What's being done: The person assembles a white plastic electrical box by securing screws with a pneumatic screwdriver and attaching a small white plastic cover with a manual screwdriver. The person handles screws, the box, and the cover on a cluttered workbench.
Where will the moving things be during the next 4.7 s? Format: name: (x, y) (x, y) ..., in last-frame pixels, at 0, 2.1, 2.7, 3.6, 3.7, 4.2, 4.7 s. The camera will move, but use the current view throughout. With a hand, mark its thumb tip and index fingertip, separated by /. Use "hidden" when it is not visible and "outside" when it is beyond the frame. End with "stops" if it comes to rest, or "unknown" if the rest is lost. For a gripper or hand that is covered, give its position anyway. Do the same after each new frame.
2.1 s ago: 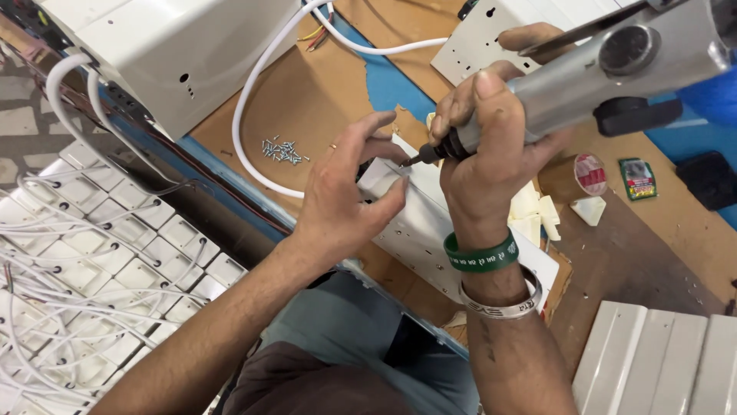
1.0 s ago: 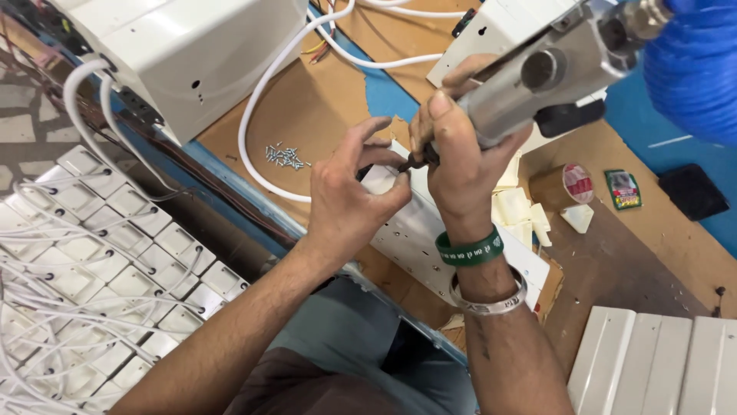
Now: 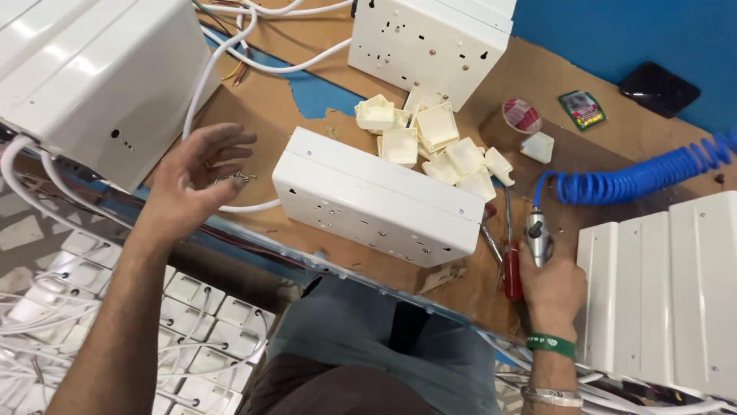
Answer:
silver pneumatic screwdriver: (538, 244) (514, 244) stops
white electrical box with cable: (378, 198) (369, 174) (384, 193) (316, 213) (309, 203) (321, 149) (337, 142)
right hand: (517, 245)/(549, 236) (445, 228)/(492, 189) (489, 152)/(463, 151) (352, 73)/(316, 93) (327, 57)/(290, 86) (343, 82)/(337, 71) (448, 185)/(462, 183)

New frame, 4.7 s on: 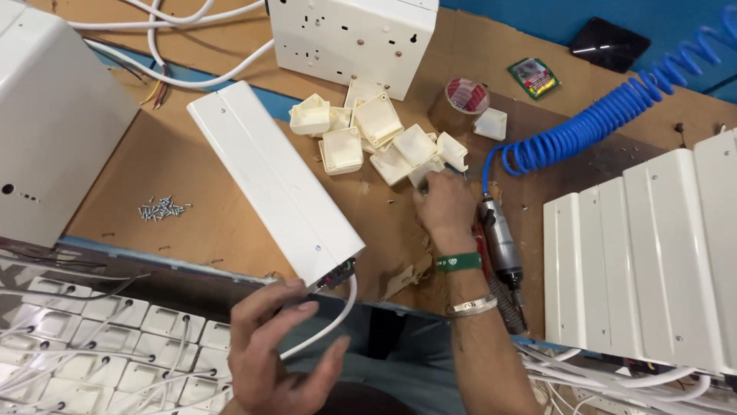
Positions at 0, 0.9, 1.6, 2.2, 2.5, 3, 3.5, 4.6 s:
small white plastic cover: (428, 173) (284, 337) (243, 319) (249, 314) (249, 313) (250, 314) (254, 314) (253, 297)
left hand: (341, 334)/(305, 302) (194, 272)/(194, 256) (180, 207)/(168, 210) (195, 253)/(189, 252) (214, 294)/(217, 281) (226, 304)/(224, 296) (159, 213)/(159, 202) (262, 337)/(259, 323)
right hand: (416, 192)/(430, 188) (299, 333)/(283, 321) (259, 321)/(246, 305) (266, 315)/(251, 300) (266, 313)/(251, 299) (271, 312)/(254, 298) (276, 306)/(256, 298) (276, 296)/(256, 295)

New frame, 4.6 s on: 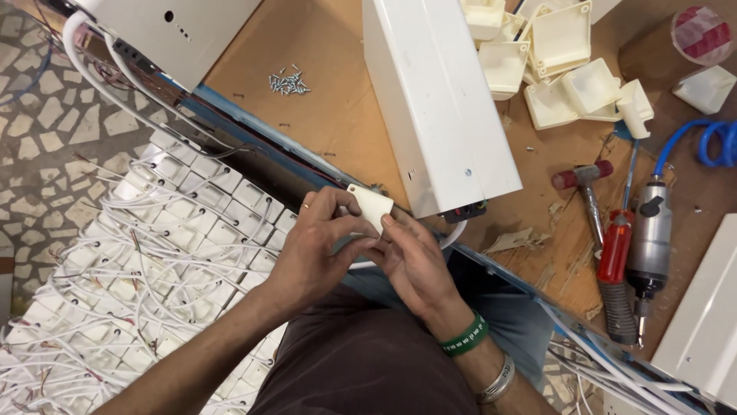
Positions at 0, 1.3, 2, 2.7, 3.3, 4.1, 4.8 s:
small white plastic cover: (371, 207) (421, 253) (453, 274) (475, 238) (481, 230) (476, 207) (479, 203)
red-handled screwdriver: (617, 228) (617, 228) (617, 228) (651, 283) (532, 364) (544, 348) (537, 344)
left hand: (370, 249)/(371, 235) (408, 258)/(412, 244) (426, 253)/(442, 260) (453, 235)/(457, 234) (460, 230)/(461, 227) (455, 215)/(455, 220) (446, 213)/(450, 218)
right hand: (391, 216)/(371, 207) (450, 276)/(446, 254) (481, 291)/(491, 266) (669, 313)/(655, 273) (528, 383)/(551, 351) (539, 365)/(567, 333) (555, 362)/(557, 347)

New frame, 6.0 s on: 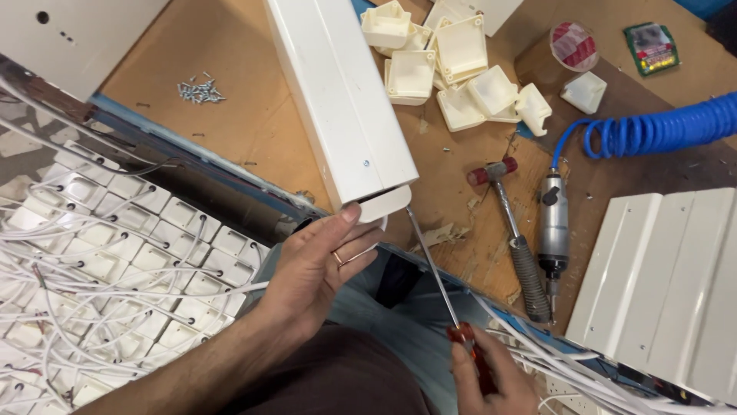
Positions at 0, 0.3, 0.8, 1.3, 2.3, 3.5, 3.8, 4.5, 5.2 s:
white electrical box with cable: (343, 92) (343, 92) (343, 92) (343, 92) (343, 92) (387, 130) (386, 123) (391, 118) (384, 122)
small white plastic cover: (385, 204) (386, 203) (396, 202) (401, 201) (405, 214) stops
red-handled screwdriver: (461, 334) (420, 346) (415, 338) (418, 328) (426, 338) (455, 349) (466, 350) (447, 345) (463, 345)
left hand: (348, 214)/(370, 215) (351, 213)/(372, 217) (352, 218)/(363, 221) (352, 210)/(354, 213) (368, 251)/(358, 233) (416, 22)/outside (416, 17)/outside (411, 12)/outside (402, 17)/outside
right hand: (457, 348)/(464, 328) (422, 357)/(431, 337) (416, 352)/(422, 334) (417, 340)/(429, 316) (437, 349)/(436, 343) (445, 358)/(452, 351) (455, 359)/(453, 350) (449, 344)/(434, 340) (450, 353)/(459, 334)

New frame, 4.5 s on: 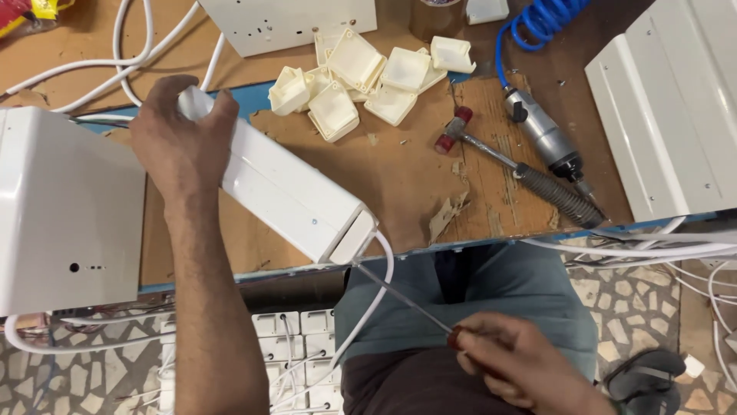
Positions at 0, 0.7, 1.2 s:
red-handled screwdriver: (457, 338) (460, 335) (478, 338)
right hand: (465, 332)/(457, 333) (461, 346)/(464, 319) (482, 342)/(476, 337)

